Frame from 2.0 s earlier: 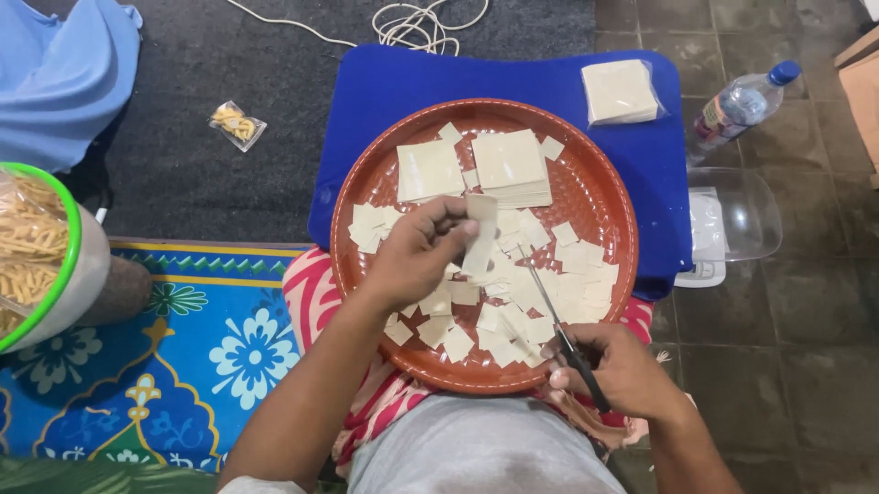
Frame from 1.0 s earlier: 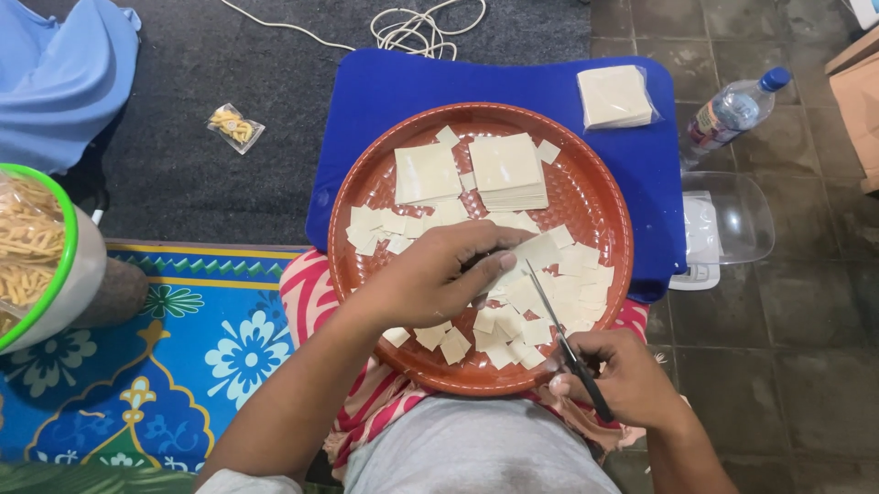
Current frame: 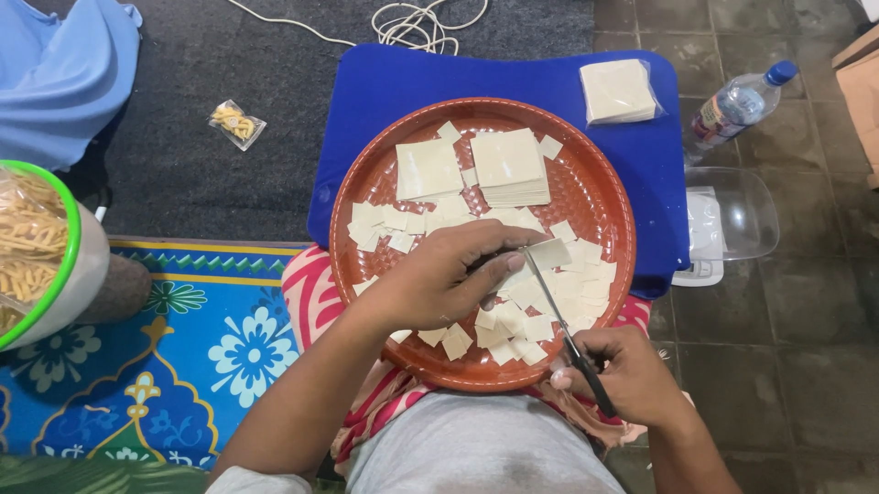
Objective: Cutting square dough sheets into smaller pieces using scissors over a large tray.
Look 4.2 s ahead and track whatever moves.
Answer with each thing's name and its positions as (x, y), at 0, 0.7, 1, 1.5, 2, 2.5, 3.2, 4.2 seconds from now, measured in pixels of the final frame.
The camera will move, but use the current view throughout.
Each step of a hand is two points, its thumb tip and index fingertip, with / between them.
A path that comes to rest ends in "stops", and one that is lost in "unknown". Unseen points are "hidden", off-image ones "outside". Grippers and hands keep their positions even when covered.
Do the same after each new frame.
black-handled scissors: (566, 331) (576, 327) (577, 327) (559, 324) (561, 324) (563, 322) (577, 314) (572, 315)
narrow dough strip: (536, 259) (514, 256) (513, 244) (525, 232) (530, 247) (522, 243) hidden hidden
left hand: (510, 264)/(536, 245) (502, 270)/(516, 232) (500, 260)/(507, 230) (511, 245)/(513, 216) (520, 260)/(516, 218) (511, 247)/(516, 215) (413, 258)/(418, 242) (461, 293)/(490, 263)
right hand: (554, 385)/(575, 385) (561, 374)/(572, 372) (562, 371)/(571, 371) (548, 379)/(549, 365) (548, 379)/(551, 371) (546, 357)/(552, 362) (557, 349)/(562, 356) (550, 346)/(555, 356)

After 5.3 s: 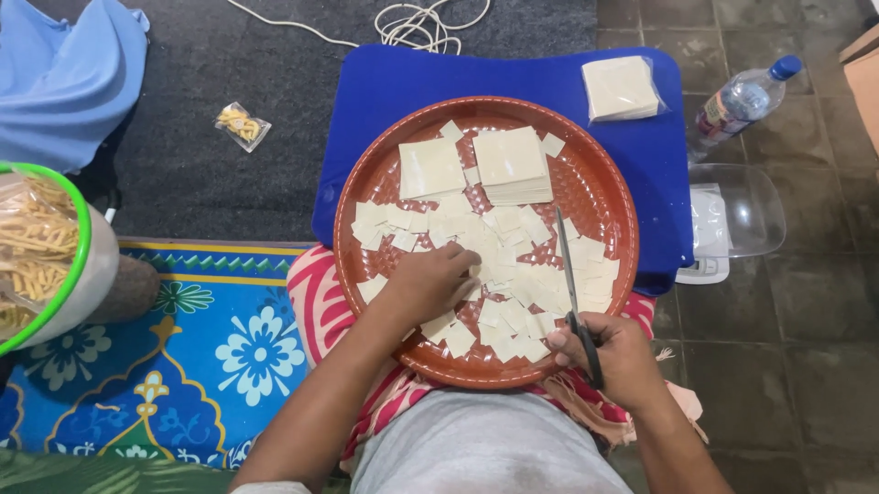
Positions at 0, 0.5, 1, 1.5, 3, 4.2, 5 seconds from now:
black-handled scissors: (574, 307) (552, 331) (531, 339) (543, 337) (542, 327) (555, 319) (534, 334)
narrow dough strip: hidden (450, 224) (495, 235) (506, 246) (510, 241) (501, 231) (498, 220)
left hand: (469, 282)/(470, 263) (447, 240)/(448, 207) (474, 253)/(483, 209) (471, 269)/(489, 224) (489, 245)/(478, 238) (488, 229)/(505, 210) (477, 217)/(494, 199)
right hand: (553, 339)/(554, 346) (537, 370)/(544, 372) (518, 390)/(520, 384) (527, 386)/(528, 378) (520, 364)/(533, 370) (534, 353)/(542, 359) (519, 375)/(534, 383)

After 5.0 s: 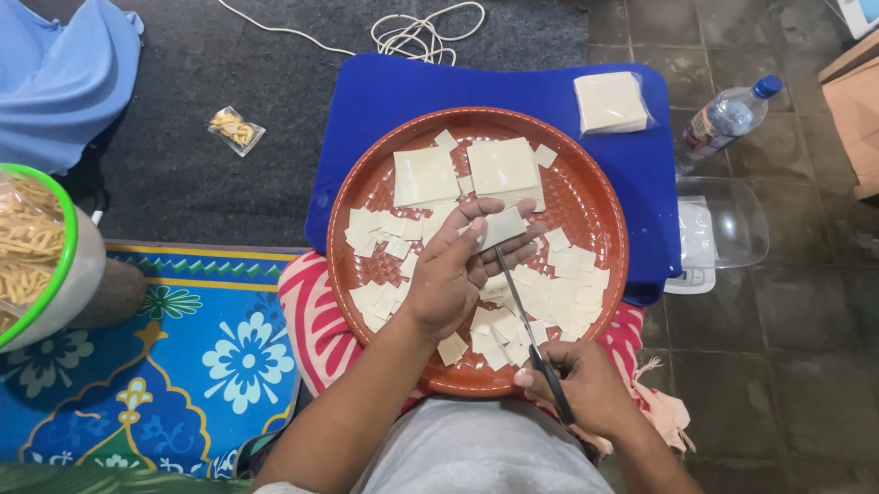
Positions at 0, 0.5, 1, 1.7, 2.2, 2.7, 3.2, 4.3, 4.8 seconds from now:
black-handled scissors: (532, 340) (536, 335) (534, 336) (578, 321) (578, 324) (558, 331) (661, 315) (694, 319) (653, 314)
narrow dough strip: (500, 226) (515, 255) (515, 254) hidden hidden hidden hidden hidden hidden
pile of small cut dough pieces: (497, 291) (497, 291) (497, 291) (497, 291) (485, 285) (495, 279) (503, 284) (480, 291) (477, 292)
left hand: (479, 223)/(497, 206) (500, 243)/(533, 215) (497, 243)/(535, 216) (437, 252)/(439, 224) (435, 300)/(429, 260) (466, 336)/(470, 293) (433, 271)/(434, 256) (452, 283)/(448, 240) (529, 323)/(525, 278)
right hand: (516, 381)/(531, 389) (517, 371)/(528, 381) (515, 373)/(526, 382) (554, 356)/(555, 346) (553, 345)/(561, 348) (533, 363)/(541, 359) (613, 322)/(609, 336) (661, 311)/(642, 314) (607, 312)/(596, 335)

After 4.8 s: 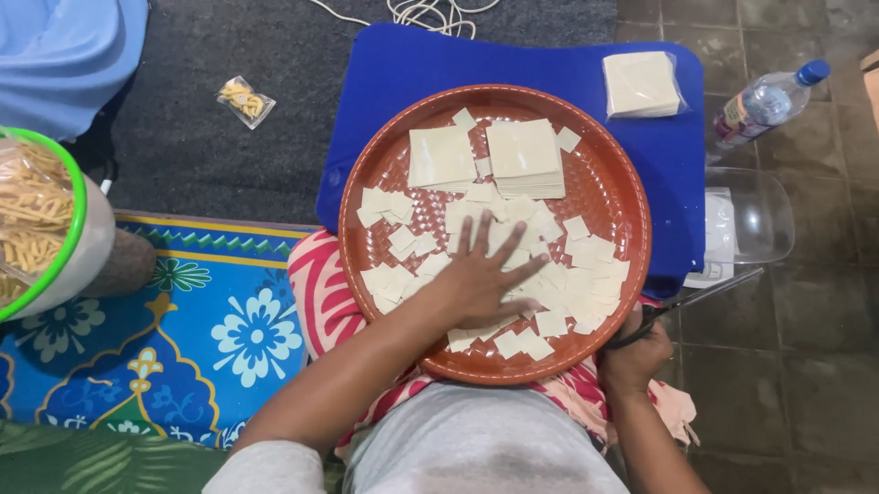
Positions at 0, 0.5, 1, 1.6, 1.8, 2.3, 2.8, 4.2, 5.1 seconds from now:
black-handled scissors: (676, 302) (671, 303) (668, 302) (664, 301) (664, 300) (663, 300) (659, 299) (657, 304) (750, 351)
left hand: (544, 305)/(543, 258) (501, 288)/(508, 245) (502, 291)/(502, 238) (555, 303)/(560, 240) (547, 337)/(569, 262) (506, 304)/(490, 226) (511, 293)/(502, 230) (455, 305)/(454, 217) unknown
right hand: (627, 297)/(613, 320) (627, 299)/(617, 320) (626, 300)/(618, 317) (622, 300)/(616, 320) (625, 300)/(617, 319) (628, 300)/(619, 319) (621, 299)/(619, 317) (626, 303)/(618, 319) (700, 321)/(680, 315)

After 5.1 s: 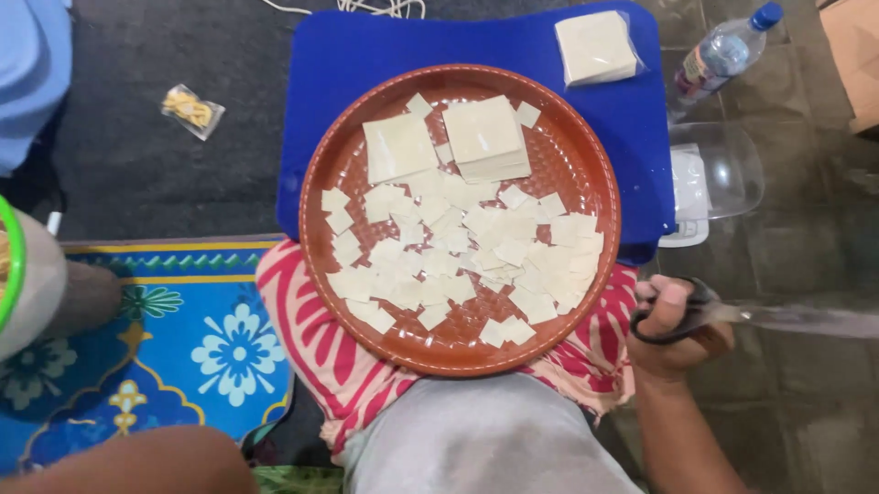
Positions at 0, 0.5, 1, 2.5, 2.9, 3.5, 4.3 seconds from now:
black-handled scissors: (728, 313) (593, 270) (618, 279) (622, 281) (635, 286) (682, 308) (660, 292)
square dough sheet: (400, 147) (400, 147) (400, 147) (400, 147) (400, 147) (406, 134) (410, 132)
right hand: (678, 288)/(658, 283) (551, 284)/(577, 294) (577, 282)/(591, 295) (582, 292)/(592, 286) (597, 291)/(603, 286) (646, 300)/(630, 305) (623, 288)/(613, 305)

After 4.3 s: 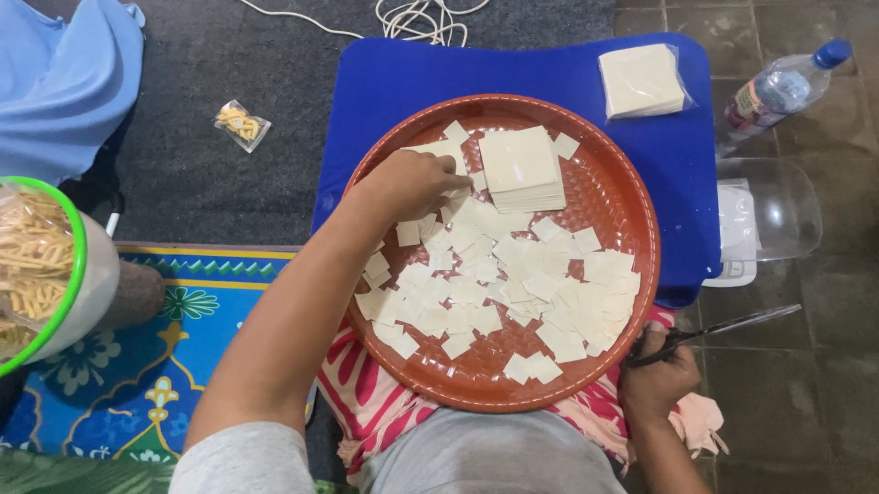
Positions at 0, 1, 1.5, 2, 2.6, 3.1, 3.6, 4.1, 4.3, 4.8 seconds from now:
black-handled scissors: (698, 333) (696, 331) (694, 332) (671, 332) (523, 340) (520, 328) (627, 300) (642, 312) (614, 315) (624, 328)
square dough sheet: (442, 155) (437, 153) (437, 170) (454, 230) (489, 269) (488, 279) (515, 311) (551, 315) (547, 329) (542, 340)
left hand: (436, 201)/(467, 184) (455, 190)/(462, 172) (390, 161)/(400, 143) (411, 242)/(445, 218) (446, 267)/(474, 242) (439, 266)/(475, 225) (513, 309)/(507, 256) (522, 322)/(497, 262) (537, 357)/(547, 314) (528, 377)/(545, 325)
right hand: (657, 326)/(645, 343) (657, 325)/(645, 339) (655, 327)/(643, 340) (614, 354)/(628, 347) (514, 380)/(554, 400) (504, 381)/(514, 400) (558, 333)/(565, 313) (574, 323)/(589, 310) (550, 334)/(563, 314) (555, 345)/(564, 328)

